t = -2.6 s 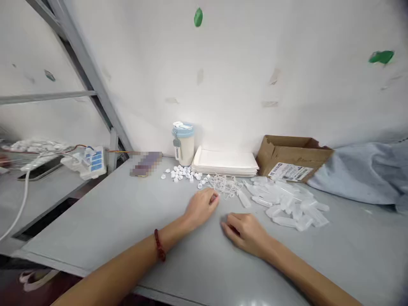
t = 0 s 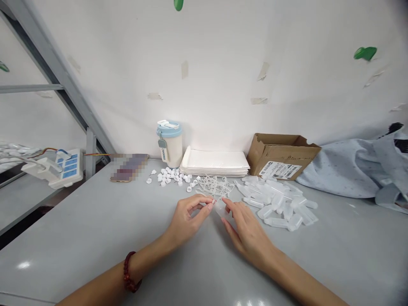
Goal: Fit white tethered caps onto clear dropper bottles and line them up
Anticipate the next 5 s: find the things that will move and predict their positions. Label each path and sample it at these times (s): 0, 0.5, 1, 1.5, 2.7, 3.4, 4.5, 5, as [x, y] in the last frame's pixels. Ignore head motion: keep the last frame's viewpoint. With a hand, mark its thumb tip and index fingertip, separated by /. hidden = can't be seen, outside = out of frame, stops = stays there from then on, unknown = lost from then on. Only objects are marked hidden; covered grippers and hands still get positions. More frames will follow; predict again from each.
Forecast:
clear dropper bottle: [222, 212] [223, 215] [224, 216] [225, 220] [216, 220] [153, 208] stops
white tethered cap: [209, 203] [214, 207] [217, 208] [215, 211] [217, 208] [158, 198] stops
left hand: [212, 205]/[216, 205] [216, 208]/[216, 205] [218, 211]/[220, 207] [220, 214]/[219, 210] [217, 229]/[222, 209] [148, 218]/[159, 201] [152, 216]/[156, 197] [193, 194]/[195, 193]
right hand: [226, 219]/[220, 200] [224, 220]/[220, 201] [226, 221]/[219, 206] [223, 223]/[221, 214] [218, 219]/[216, 214] [230, 206]/[229, 200] [238, 199]/[236, 193] [241, 199]/[240, 196]

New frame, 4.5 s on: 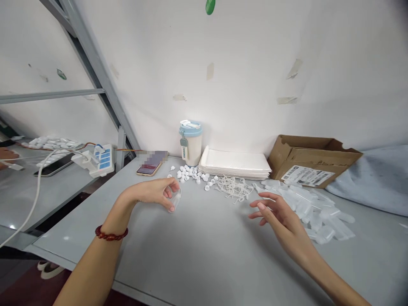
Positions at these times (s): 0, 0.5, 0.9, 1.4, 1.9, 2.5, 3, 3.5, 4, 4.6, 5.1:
clear dropper bottle: hidden hidden hidden [273, 206] [268, 207] [256, 217] [254, 221] [254, 221] [252, 221] stops
white tethered cap: hidden hidden hidden hidden [225, 198] [237, 208] [240, 213] [241, 216] [240, 216] [244, 207] [250, 206]
left hand: [175, 209]/[177, 193] [212, 193]/[214, 193] [236, 203]/[241, 203] [238, 200]/[244, 202] [229, 199]/[232, 201] [243, 208]/[242, 209] [243, 214]/[245, 214] [245, 218]/[249, 220] [244, 220]/[248, 223] [242, 212]/[247, 210] [247, 237]/[252, 213]
right hand: [261, 202]/[258, 196] [264, 203]/[261, 199] [271, 208]/[259, 205] [277, 206]/[267, 202] [276, 210]/[264, 209] [254, 220]/[248, 212] [252, 224]/[245, 214] [251, 224]/[243, 213] [250, 223]/[244, 217] [245, 223]/[245, 214] [247, 219]/[252, 216]

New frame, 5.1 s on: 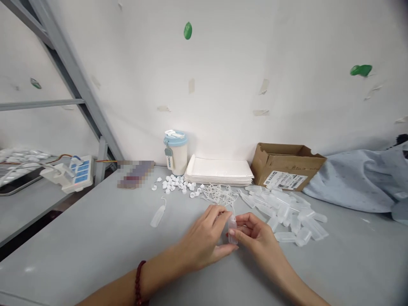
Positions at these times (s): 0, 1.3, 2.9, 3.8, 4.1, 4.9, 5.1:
clear dropper bottle: [233, 230] [164, 217] [167, 217] [166, 216] stops
white tethered cap: [233, 213] [168, 204] [174, 204] [173, 201] [169, 203] stops
left hand: [231, 245]/[234, 220] [162, 232]/[169, 210] [164, 232]/[171, 207] [162, 228]/[170, 211] [159, 228]/[167, 211] [162, 230]/[172, 203] [190, 214]/[193, 200]
right hand: [229, 226]/[235, 223] [228, 230]/[226, 232] [229, 229]/[229, 232] [229, 233]/[228, 236] [228, 232]/[227, 236] [230, 228]/[229, 233] [241, 220]/[239, 222]

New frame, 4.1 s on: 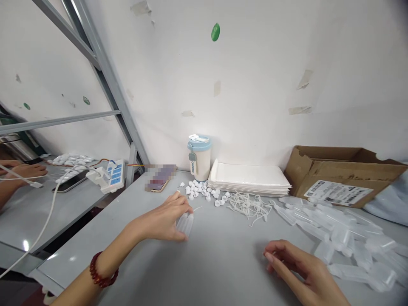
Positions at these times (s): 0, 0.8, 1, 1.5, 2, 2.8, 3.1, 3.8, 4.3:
clear dropper bottle: [285, 214] [285, 214] [285, 214] [285, 214] [281, 215] [272, 236] [269, 247] [269, 254] [272, 265]
white tethered cap: hidden hidden hidden hidden [254, 227] [252, 228] [256, 240] [258, 242] [262, 239]
left hand: [185, 238]/[192, 220] [189, 242]/[197, 211] [219, 227]/[221, 210] [248, 216]/[248, 218] [246, 231]/[256, 235] [250, 231]/[253, 232] [259, 242]/[260, 244] [263, 252]/[262, 242] [260, 250]/[254, 235]
right hand: [267, 256]/[265, 260] [270, 251]/[268, 257] [284, 242]/[279, 243] [305, 226]/[291, 222] [284, 228]/[275, 223] [279, 244]/[276, 237] [275, 257]/[271, 244] [274, 263]/[262, 240] [272, 260]/[264, 250]

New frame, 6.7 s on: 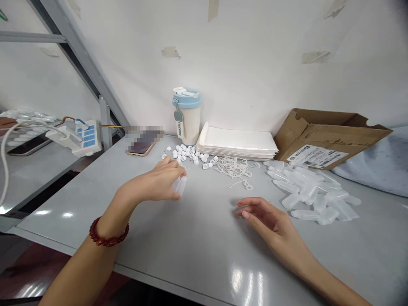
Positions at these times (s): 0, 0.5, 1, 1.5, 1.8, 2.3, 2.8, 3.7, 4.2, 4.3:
clear dropper bottle: [291, 201] [291, 201] [291, 201] [291, 201] [291, 201] [293, 203] [283, 204] [264, 208] [261, 210] [261, 210]
white tethered cap: hidden hidden hidden hidden hidden hidden [241, 194] [243, 197] [249, 203] [249, 203]
left hand: [179, 195]/[185, 182] [179, 196]/[185, 182] [189, 197]/[190, 179] [237, 198]/[240, 192] [241, 188]/[250, 184] [232, 185]/[242, 180] [236, 195]/[246, 200] [238, 199]/[249, 204] [246, 203]/[252, 208] [245, 204]/[251, 208]
right hand: [245, 211]/[238, 206] [244, 210]/[239, 207] [247, 208]/[241, 205] [282, 188]/[275, 185] [291, 190]/[280, 187] [303, 203]/[286, 197] [282, 202]/[282, 211] [262, 209]/[260, 200] [259, 215]/[252, 198] [259, 215]/[253, 198]

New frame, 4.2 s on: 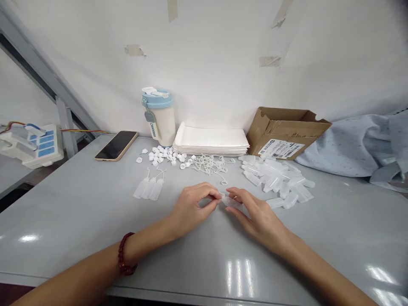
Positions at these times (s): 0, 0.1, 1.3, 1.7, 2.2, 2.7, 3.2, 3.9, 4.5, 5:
clear dropper bottle: [231, 202] [232, 202] [231, 203] [231, 203] [230, 209] [226, 211] [173, 182] [165, 191] stops
white tethered cap: [221, 197] [221, 197] [226, 192] [226, 192] [226, 191] [225, 195] [175, 170] [169, 181] stops
left hand: [218, 198]/[223, 201] [218, 198]/[223, 201] [221, 204]/[229, 206] [219, 204]/[229, 203] [221, 209]/[230, 199] [223, 218]/[228, 203] [170, 190]/[173, 181] [157, 200]/[167, 188] stops
right hand: [231, 207]/[225, 192] [231, 207]/[225, 192] [231, 207]/[227, 192] [229, 207]/[227, 197] [226, 204]/[231, 201] [224, 205]/[226, 204] [226, 204]/[224, 201] stops

